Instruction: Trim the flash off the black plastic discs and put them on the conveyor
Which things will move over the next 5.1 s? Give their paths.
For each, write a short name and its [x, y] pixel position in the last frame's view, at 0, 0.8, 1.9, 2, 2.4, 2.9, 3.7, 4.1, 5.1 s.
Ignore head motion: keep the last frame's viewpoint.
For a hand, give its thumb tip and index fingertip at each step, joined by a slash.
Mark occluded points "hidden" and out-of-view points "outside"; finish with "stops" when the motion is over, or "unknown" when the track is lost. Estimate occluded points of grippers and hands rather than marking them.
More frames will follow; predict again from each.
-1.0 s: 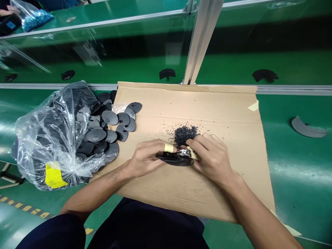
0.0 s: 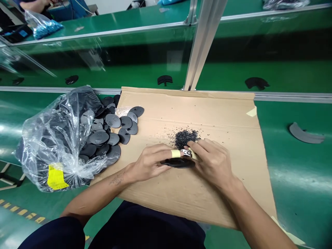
yellow-handled cutters: [188, 154] [193, 163] [201, 139] [202, 140] [208, 149] [198, 156] [206, 149] [204, 149] hidden
black plastic disc assembly: [179, 163] [172, 153] [118, 81] [115, 76] stops
black plastic disc assembly: [165, 80] [165, 80] [165, 80] [165, 80] [162, 73] [178, 142] [181, 157] [180, 153] [175, 139]
black oval plastic disc: [136, 111] [136, 111] [136, 111] [136, 111] [136, 111] [136, 109] [178, 155] [175, 149] hidden
left hand: [175, 162]/[183, 153] [172, 155]/[175, 149] [145, 74]/[142, 71] [154, 75]/[151, 74] [167, 72]/[164, 70] [159, 122]/[158, 124] [168, 150]/[173, 151] [169, 149]/[170, 145] [175, 140]/[178, 133]
right hand: [192, 146]/[188, 147] [187, 156]/[184, 153] [203, 138]/[198, 129] [207, 138]/[199, 128] [213, 141]/[203, 128] [197, 150]/[188, 148] [189, 149]/[189, 149] [186, 149]/[187, 149] unknown

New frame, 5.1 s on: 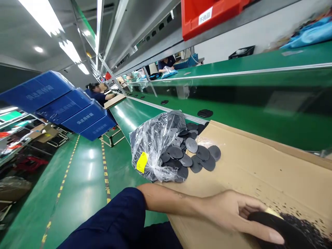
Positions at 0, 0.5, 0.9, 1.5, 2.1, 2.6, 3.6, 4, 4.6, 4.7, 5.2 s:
black plastic disc assembly: [278, 231] [265, 235] [264, 234] [273, 247] outside outside [264, 248] outside outside outside outside
left hand: [294, 243]/[284, 226] outside/[292, 244] outside/[295, 244] outside/[288, 248] outside outside outside outside outside outside outside

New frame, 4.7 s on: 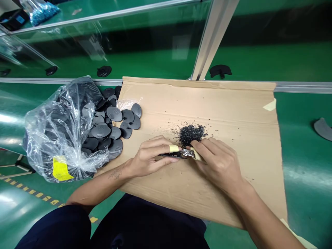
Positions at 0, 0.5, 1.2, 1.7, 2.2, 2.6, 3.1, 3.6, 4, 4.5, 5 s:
yellow-handled cutters: [191, 154] [196, 148] [207, 150] [209, 162] [194, 151] [194, 153] [193, 154] [193, 148] [215, 152] [206, 165] [214, 151]
black plastic disc assembly: [174, 154] [173, 151] [174, 146] [180, 150] [180, 154] [182, 156] [182, 157] [185, 155] [180, 147] [182, 159] hidden
left hand: [178, 160]/[184, 149] [180, 157]/[184, 143] [174, 146]/[174, 138] [169, 144]/[182, 142] [176, 154]/[185, 144] [175, 155]/[184, 146] [176, 158]/[185, 148] [174, 152]/[186, 145] [179, 150]/[175, 148] [180, 150]/[181, 154] [159, 85]/[161, 86]
right hand: [195, 145]/[191, 147] [204, 143]/[196, 145] [193, 147]/[191, 143] [196, 152]/[192, 151] [197, 143]/[191, 140] [199, 143]/[192, 141] [198, 144]/[194, 147] [203, 141]/[194, 142] [192, 149]/[196, 141] [196, 155]/[192, 158] [206, 144]/[203, 142]

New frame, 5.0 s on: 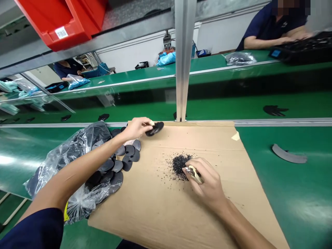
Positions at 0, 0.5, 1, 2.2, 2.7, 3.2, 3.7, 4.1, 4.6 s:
yellow-handled cutters: [193, 173] [189, 176] [191, 173] [196, 165] [194, 167] [192, 170] stops
black plastic disc assembly: [155, 129] [157, 109] [137, 118] stops
black plastic disc assembly: [175, 116] [175, 116] [170, 113] [180, 167] [180, 170] [177, 172] [174, 170] [172, 169] [171, 169]
black oval plastic disc: [136, 145] [136, 145] hidden [136, 144] [161, 166] [162, 164] [161, 168] [163, 164] [166, 166]
left hand: [151, 126]/[153, 126] [156, 111]/[157, 112] [171, 114]/[168, 111] [137, 143]/[138, 139] [163, 157]/[161, 153] [165, 162]/[160, 153] [166, 168]/[165, 160] [164, 163]/[161, 158] [167, 167]/[167, 158]
right hand: [187, 168]/[184, 166] [193, 171]/[183, 168] [191, 169]/[184, 166] [182, 162]/[187, 167] [179, 166]/[179, 163] [177, 167]/[175, 165] [175, 170]/[176, 167] [175, 169]/[176, 165] [174, 168]/[179, 169]

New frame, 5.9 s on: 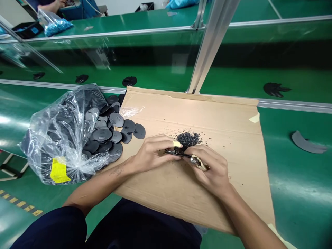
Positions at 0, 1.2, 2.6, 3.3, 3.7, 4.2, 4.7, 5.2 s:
yellow-handled cutters: [198, 162] [198, 165] [191, 154] [192, 151] [195, 148] [186, 165] [192, 152] [192, 154]
left hand: [180, 157]/[184, 147] [181, 160]/[187, 150] [178, 159]/[183, 149] [180, 160]/[185, 148] [180, 154]/[183, 146] [172, 147]/[180, 146] [173, 151]/[181, 150] [173, 151]/[181, 149]
right hand: [187, 156]/[182, 156] [186, 159]/[182, 157] [193, 149]/[187, 145] [201, 148]/[192, 147] [198, 146]/[193, 143] [186, 155]/[182, 155] [197, 147]/[188, 144] [197, 149]/[188, 145]

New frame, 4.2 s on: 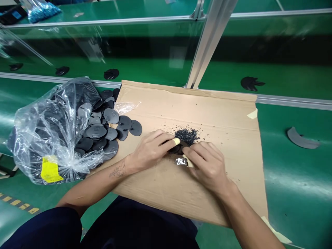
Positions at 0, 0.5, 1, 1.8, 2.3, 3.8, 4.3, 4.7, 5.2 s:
yellow-handled cutters: [184, 162] [191, 149] [190, 150] [190, 152] [190, 154] [196, 156] [190, 156] [188, 160] [189, 159]
black plastic disc assembly: [176, 149] [178, 152] [178, 153] [178, 155] [180, 157] [172, 93] [161, 77] [169, 74] [169, 74]
black plastic disc assembly: [252, 84] [252, 84] [252, 84] [252, 84] [252, 84] [252, 84] [252, 84] [252, 84] [261, 76]
left hand: [170, 144]/[178, 142] [171, 148]/[180, 147] [171, 149]/[179, 146] [173, 153]/[180, 148] [173, 153]/[180, 149] [164, 90]/[167, 90] [165, 75]/[162, 76] [230, 100]/[231, 101] [240, 84]/[240, 82]
right hand: [184, 152]/[180, 152] [195, 144]/[187, 140] [195, 146]/[186, 142] [192, 143]/[189, 142] [191, 146]/[187, 146] [200, 147]/[193, 148] [201, 150]/[191, 151] [198, 151]/[190, 154] [198, 152]/[191, 152]

